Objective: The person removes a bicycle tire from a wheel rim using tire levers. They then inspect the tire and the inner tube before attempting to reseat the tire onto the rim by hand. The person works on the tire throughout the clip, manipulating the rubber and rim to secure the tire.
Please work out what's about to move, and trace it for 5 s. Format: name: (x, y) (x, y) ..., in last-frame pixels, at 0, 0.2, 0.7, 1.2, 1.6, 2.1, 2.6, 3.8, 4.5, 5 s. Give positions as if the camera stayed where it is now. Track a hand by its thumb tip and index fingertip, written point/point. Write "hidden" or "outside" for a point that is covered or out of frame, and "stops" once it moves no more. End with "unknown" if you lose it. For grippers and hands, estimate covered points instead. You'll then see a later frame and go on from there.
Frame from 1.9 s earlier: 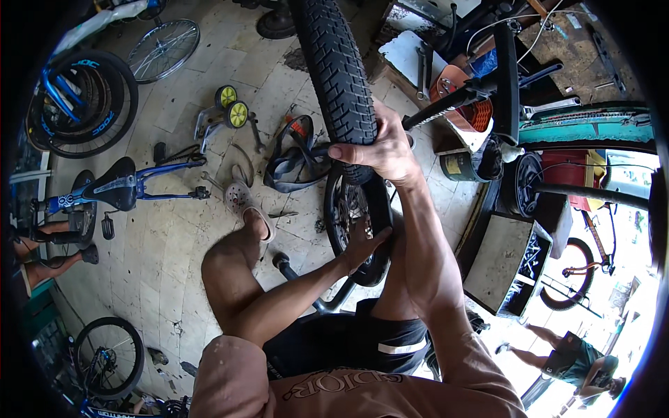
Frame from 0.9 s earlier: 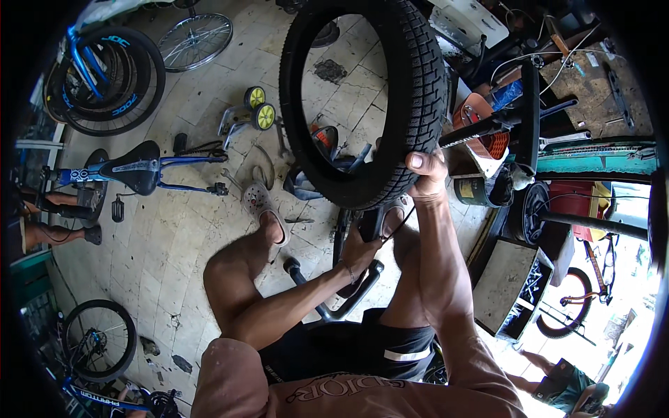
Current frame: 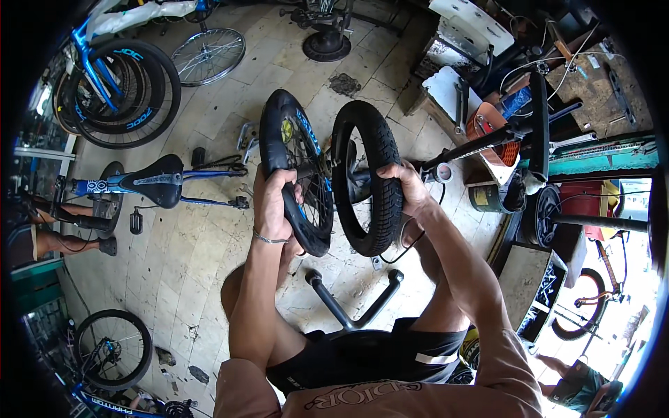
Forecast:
black treaded bicycle tire: (367, 178) (364, 174) (358, 176) (361, 183) (373, 197) (388, 194) (386, 204) (377, 205) (379, 210) (379, 214)
blue-decal spoked wheel with inner tube: (298, 172) (308, 182) (323, 185) (345, 197) (342, 202) (347, 177) (352, 188) (355, 196) (346, 208) (352, 215)
left hand: (290, 171)/(286, 170) (301, 178)/(299, 179) (330, 179)/(321, 174) (343, 186)/(350, 184) (347, 178)/(348, 185) (330, 164)/(341, 177) (321, 183)/(339, 193) (363, 203)/(353, 191) (342, 223)/(331, 212) (370, 203)/(354, 175)
right hand: (383, 173)/(377, 166) (381, 171)/(371, 164) (362, 190)/(356, 173) (360, 193)/(354, 179) (371, 185)/(373, 180) (416, 164)/(395, 170) (386, 194)/(389, 204) (386, 190)/(390, 200) (402, 185)/(403, 197) (411, 178)/(409, 189)

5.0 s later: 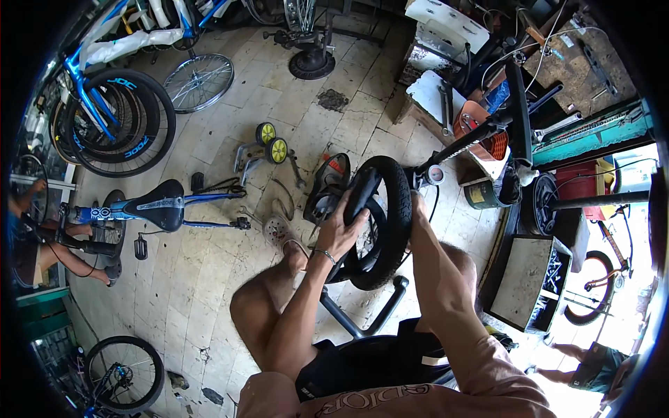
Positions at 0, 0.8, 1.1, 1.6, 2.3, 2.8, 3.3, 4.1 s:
black treaded bicycle tire: (379, 223) (369, 224) (366, 216) (368, 218) (361, 207) (355, 212) (363, 212) (368, 198)
blue-decal spoked wheel with inner tube: (351, 224) (348, 232) (350, 231) (340, 233) (338, 220) (341, 222) (349, 225) (350, 215)
left hand: (367, 210)/(350, 185) (364, 218)/(353, 201) (358, 207)/(346, 190) (346, 211)/(341, 192) (343, 198)/(326, 186) (335, 194)/(364, 188) (347, 194)/(367, 189) (368, 194)/(385, 183)
right hand: (408, 184)/(406, 195) (395, 179)/(377, 196) (373, 243)/(389, 229) (369, 233)/(369, 236) (417, 200)/(436, 207) (369, 198)/(361, 204) (380, 208)/(386, 209) (416, 195)/(401, 191)

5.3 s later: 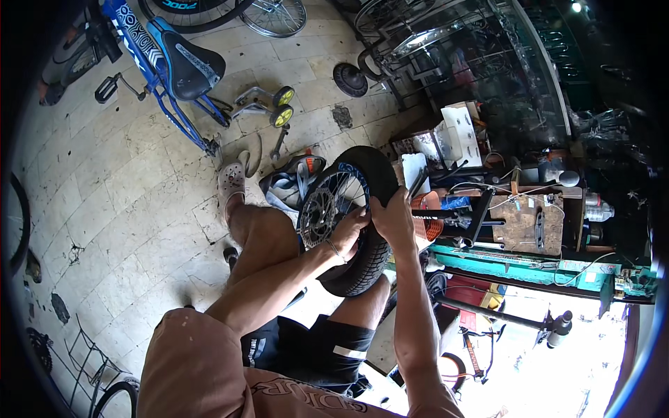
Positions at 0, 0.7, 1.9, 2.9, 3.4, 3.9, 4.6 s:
black treaded bicycle tire: (353, 220) (351, 231) (365, 214) (413, 235) (474, 293) (441, 337) (436, 310)
blue-decal spoked wheel with inner tube: (340, 216) (340, 228) (354, 210) (401, 243) (460, 303) (415, 356) (406, 340)
left hand: (370, 214)/(377, 210) (376, 222)/(375, 214) (413, 278)/(402, 236) (313, 316)/(332, 312) (472, 255)/(573, 230) (398, 348)/(479, 267) (410, 335)/(448, 260)
right hand: (373, 198)/(397, 193) (374, 199)/(399, 196) (396, 174)/(419, 144) (446, 274)/(485, 268) (476, 275)/(531, 269) (451, 313)/(504, 301) (413, 307)/(483, 308)

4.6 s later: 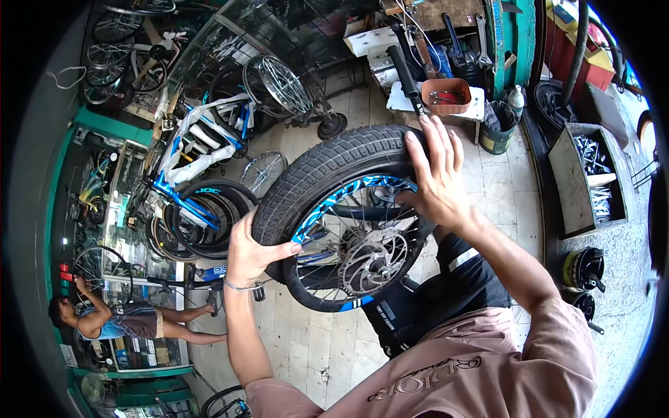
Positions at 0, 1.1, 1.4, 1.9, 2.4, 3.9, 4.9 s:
black treaded bicycle tire: (343, 209) (337, 181) (358, 189) (377, 204) (382, 204) (380, 192) (380, 187)
blue-decal spoked wheel with inner tube: (358, 238) (359, 205) (377, 200) (396, 211) (398, 204) (401, 191) (401, 188)
left hand: (302, 248)/(285, 211) (288, 258)/(236, 201) (344, 216)/(341, 194) (371, 216)/(366, 205) (358, 201)/(363, 203) (369, 202)/(365, 195) (376, 206)/(362, 188)
right hand: (403, 198)/(407, 134) (317, 176)/(281, 172) (356, 184)/(328, 163) (384, 206)/(384, 194) (371, 207)/(385, 196) (377, 199)/(383, 191) (372, 192)/(382, 191)

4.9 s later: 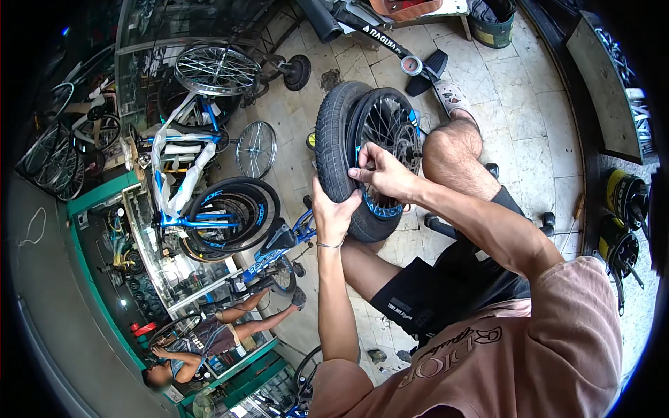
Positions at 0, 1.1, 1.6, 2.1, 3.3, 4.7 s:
black treaded bicycle tire: (358, 162) (376, 166) (374, 156) (386, 169) (339, 200) (253, 198)
blue-decal spoked wheel with inner tube: (385, 153) (407, 161) (405, 156) (408, 164) (356, 184) (258, 213)
left hand: (360, 191)/(336, 172) (371, 201)/(343, 187) (362, 192)/(338, 174) (381, 200)/(363, 177) (314, 225)/(306, 213) (270, 297)/(247, 276)
right hand: (350, 175)/(362, 166) (366, 164)/(377, 166) (364, 155)/(373, 159) (362, 165)/(385, 166) (426, 186)/(415, 204) (363, 188)/(335, 123)

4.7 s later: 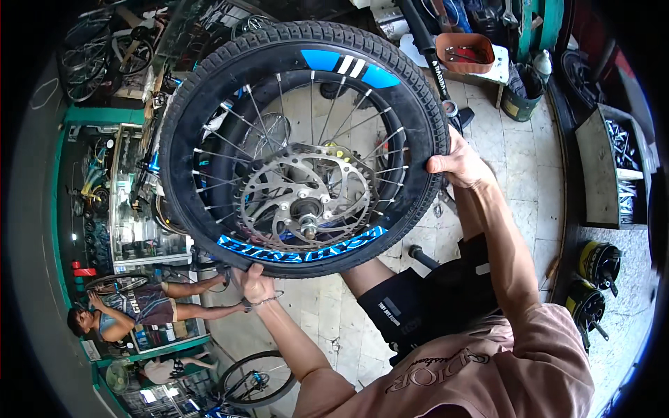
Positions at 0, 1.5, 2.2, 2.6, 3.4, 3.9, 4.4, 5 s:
black treaded bicycle tire: (304, 148) (352, 180) (352, 200) (351, 208) (336, 200) (324, 202) (345, 230) (342, 229)
blue-decal spoked wheel with inner tube: (301, 165) (370, 196) (374, 204) (371, 212) (366, 215) (356, 226) (368, 244) (366, 246)
left hand: (260, 265)/(238, 238) (299, 243)/(276, 213) (306, 236)/(283, 213) (305, 233)/(281, 216) (304, 263)/(283, 220) (279, 267)/(246, 186) (337, 242)/(337, 176) (331, 231)/(327, 173)
right hand: (428, 167)/(411, 117) (480, 158)/(449, 121) (310, 220)/(298, 168) (309, 224)/(291, 184) (413, 157)/(361, 113) (481, 148)/(415, 86) (442, 210)/(395, 150) (404, 210)/(389, 180)

